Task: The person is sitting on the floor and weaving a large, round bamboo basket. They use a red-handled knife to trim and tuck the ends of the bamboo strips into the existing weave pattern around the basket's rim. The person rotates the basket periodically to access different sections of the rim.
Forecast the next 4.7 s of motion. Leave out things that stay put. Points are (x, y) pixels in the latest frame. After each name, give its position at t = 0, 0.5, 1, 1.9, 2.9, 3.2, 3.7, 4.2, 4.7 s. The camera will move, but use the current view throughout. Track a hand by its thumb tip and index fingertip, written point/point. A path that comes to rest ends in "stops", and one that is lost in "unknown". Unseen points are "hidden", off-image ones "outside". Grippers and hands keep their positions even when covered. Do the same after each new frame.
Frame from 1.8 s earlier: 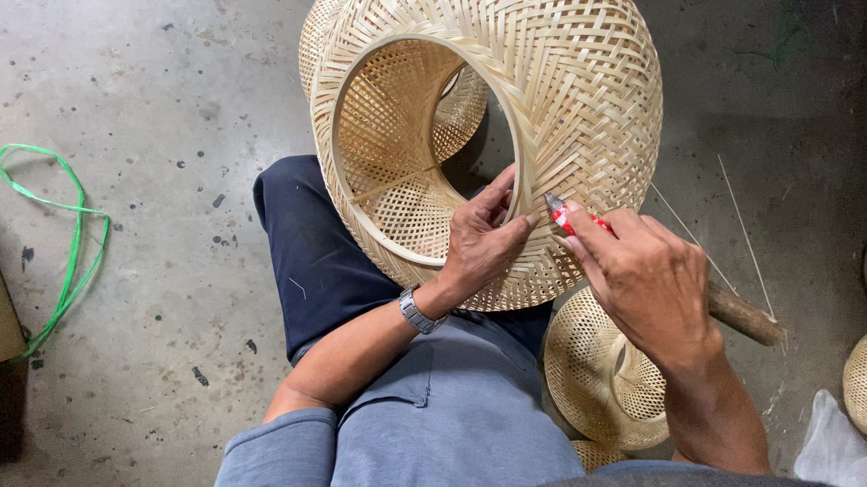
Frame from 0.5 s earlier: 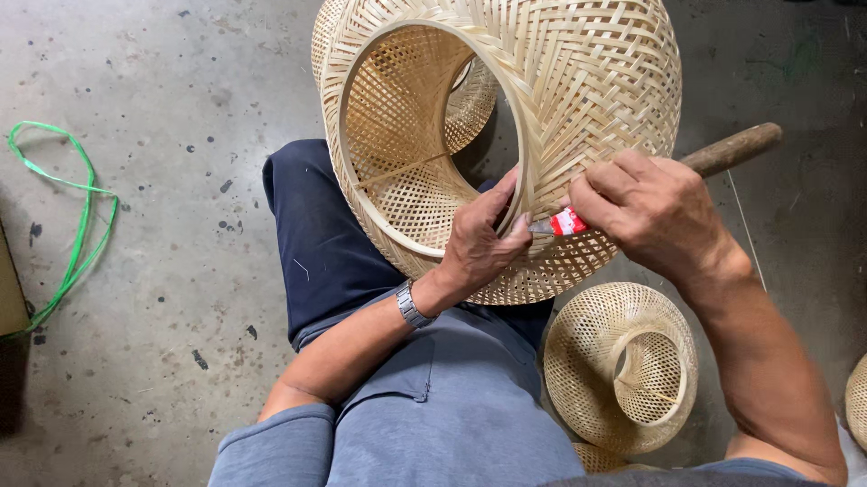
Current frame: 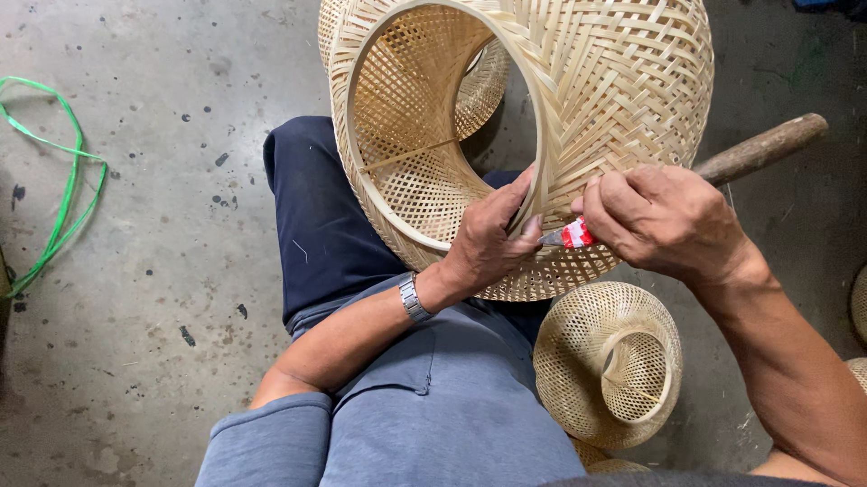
large round woven bamboo basket: (522, 122) (523, 124) (521, 123) (525, 127) (543, 117) (536, 103) (537, 106) (543, 99) (549, 105)
knife with red-wrapped blade and long wooden handle: (677, 185) (678, 190) (670, 196) (681, 217) (683, 277) (651, 287) (702, 314) (635, 239) (656, 247)
left hand: (538, 217)/(538, 157) (536, 214)/(536, 160) (534, 211)/(538, 157) (509, 151)/(526, 126) (571, 225)/(571, 157) (566, 242)/(571, 183) (562, 252)/(570, 199) (555, 261)/(571, 233) (517, 86)/(553, 85)
right hand: (582, 200)/(597, 187) (580, 201)/(596, 191) (581, 204)/(600, 189) (628, 203)/(680, 135) (652, 250)/(700, 200) (621, 261)/(665, 215) (679, 278)/(692, 263) (575, 182)/(607, 178) (613, 198)/(637, 200)

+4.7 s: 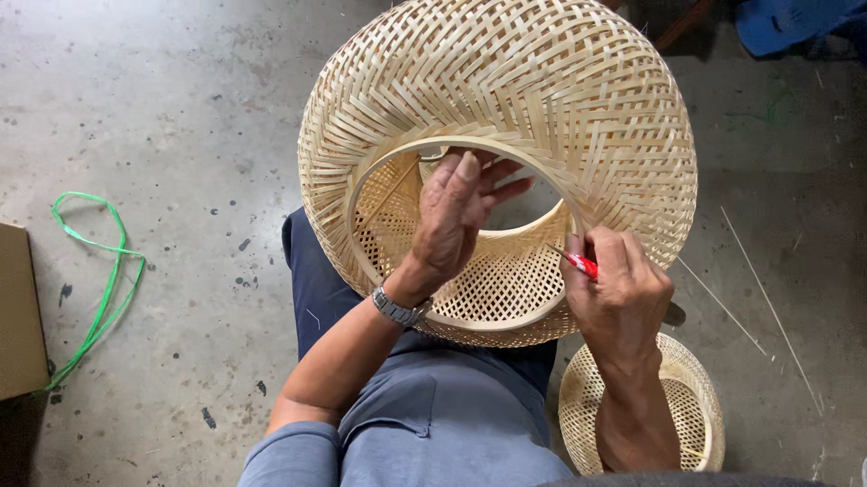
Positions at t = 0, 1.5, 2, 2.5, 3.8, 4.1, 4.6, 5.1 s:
large round woven bamboo basket: (497, 172) (492, 190) (494, 194) (510, 210) (498, 214) (495, 214) (498, 211) (501, 209)
knife with red-wrapped blade and long wooden handle: (614, 281) (611, 314) (617, 319) (675, 322) (683, 317) (688, 326) (688, 332) (691, 325)
left hand: (466, 162)/(499, 156) (536, 220)/(550, 198) (513, 194)/(529, 187) (550, 265)/(534, 186) (523, 288)/(523, 220) (531, 287)/(521, 220) (529, 287)/(536, 240) (534, 287)/(542, 249)
right hand: (569, 242)/(589, 241) (567, 270)/(598, 229) (580, 296)/(617, 244) (602, 306)/(616, 253) (572, 304)/(608, 298) (572, 301)/(606, 295) (592, 314)/(598, 277) (583, 310)/(597, 261)

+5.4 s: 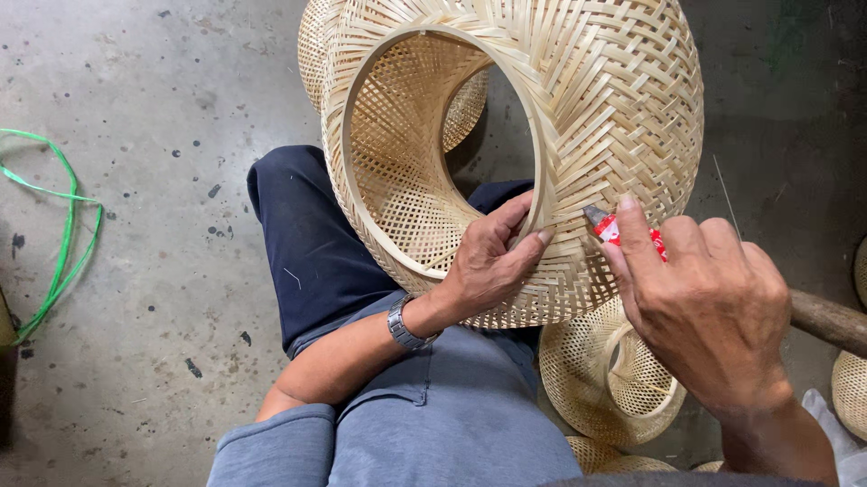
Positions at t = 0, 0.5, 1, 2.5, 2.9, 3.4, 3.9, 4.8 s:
knife with red-wrapped blade and long wooden handle: (729, 280) (718, 287) (723, 286) (665, 278) (659, 281) (659, 294) (654, 298) (643, 304)
left hand: (548, 233)/(560, 193) (548, 227)/(556, 176) (552, 222)/(554, 167) (540, 216)/(553, 175) (527, 216)/(551, 184) (519, 184)/(541, 143) stops
right hand: (603, 257)/(628, 206) (581, 256)/(593, 208) (583, 243)/(593, 201) (554, 272)/(572, 199) (543, 288)/(551, 215) (565, 267)/(578, 198) (555, 256)/(552, 194) (552, 266)/(577, 193)

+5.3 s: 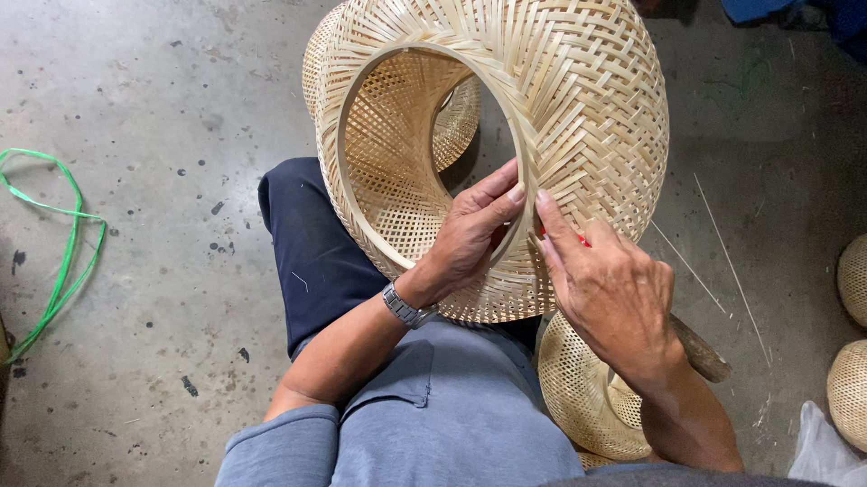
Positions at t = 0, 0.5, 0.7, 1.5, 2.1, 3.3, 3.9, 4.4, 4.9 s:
knife with red-wrapped blade and long wooden handle: (630, 295) (725, 199) (679, 248) (659, 296) (626, 265) (659, 248) (600, 299) (571, 352) (632, 299)
left hand: (515, 189)/(535, 155) (511, 178)/(534, 157) (507, 143)/(529, 128) (536, 223)/(529, 148) (539, 241)/(538, 170) (550, 196)/(556, 154) (528, 219)/(535, 180) (512, 218)/(536, 193) (531, 230)/(541, 201)
right hand: (540, 250)/(540, 195) (705, 175)/(735, 138) (677, 200)/(675, 192) (622, 267)/(629, 256) (563, 262)/(554, 232) (594, 239)/(667, 165) (557, 278)/(608, 234) (600, 316)/(583, 306) (585, 275)/(607, 241)

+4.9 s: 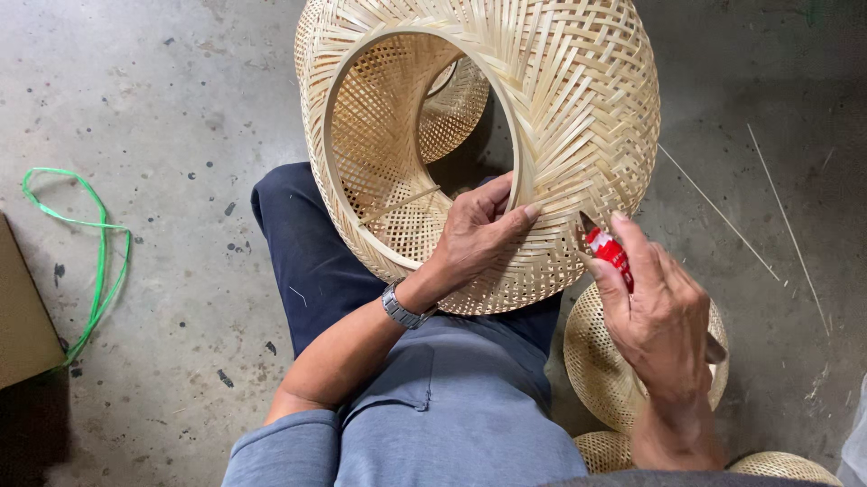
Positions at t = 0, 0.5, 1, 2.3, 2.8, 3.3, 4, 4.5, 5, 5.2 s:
knife with red-wrapped blade and long wooden handle: (648, 287) (673, 276) (666, 283) (669, 265) (684, 260) (703, 256) (618, 282) (652, 282) (663, 296) (665, 299)
right hand: (593, 261)/(618, 222) (577, 245)/(584, 204) (569, 251)/(578, 206) (572, 236)/(570, 204) (569, 236)/(563, 200) (578, 216)/(567, 197) (558, 240)/(555, 197) (570, 251)/(559, 209) (575, 238)/(568, 207) (572, 231)/(577, 214)

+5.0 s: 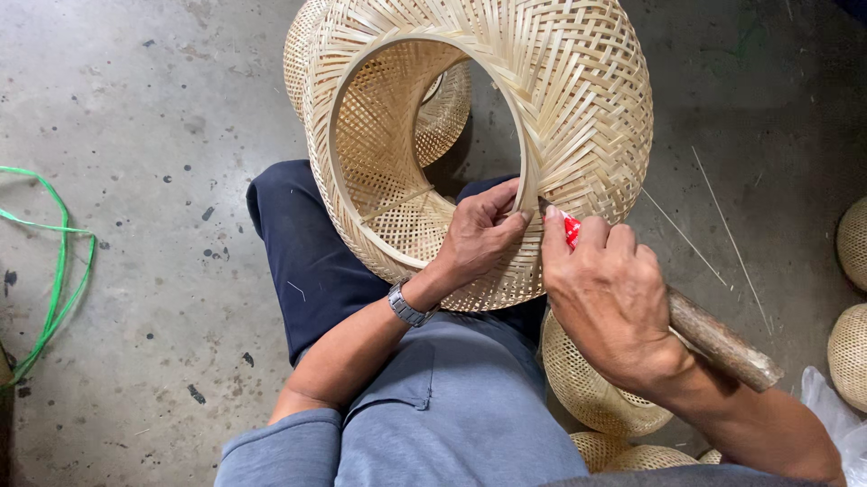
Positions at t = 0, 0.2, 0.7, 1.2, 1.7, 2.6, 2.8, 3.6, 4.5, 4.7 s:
knife with red-wrapped blade and long wooden handle: (653, 291) (656, 294) (656, 276) (664, 271) (678, 249) (697, 225) (696, 222) (637, 279) (621, 278) (638, 267)
left hand: (526, 214)/(541, 183) (528, 213)/(543, 183) (533, 204)/(546, 188) (534, 200)/(545, 192) (535, 203)/(539, 203) (535, 202)/(536, 205) (536, 204)/(535, 208) (534, 197)/(531, 203) stops
right hand: (572, 240)/(564, 210) (569, 233)/(573, 217) (569, 249)/(560, 210) (577, 245)/(568, 205) (590, 230)/(565, 202) (586, 208)/(564, 195) (574, 207)/(568, 197) (562, 238)/(552, 207) (558, 236)/(551, 207) (565, 228)/(553, 204)

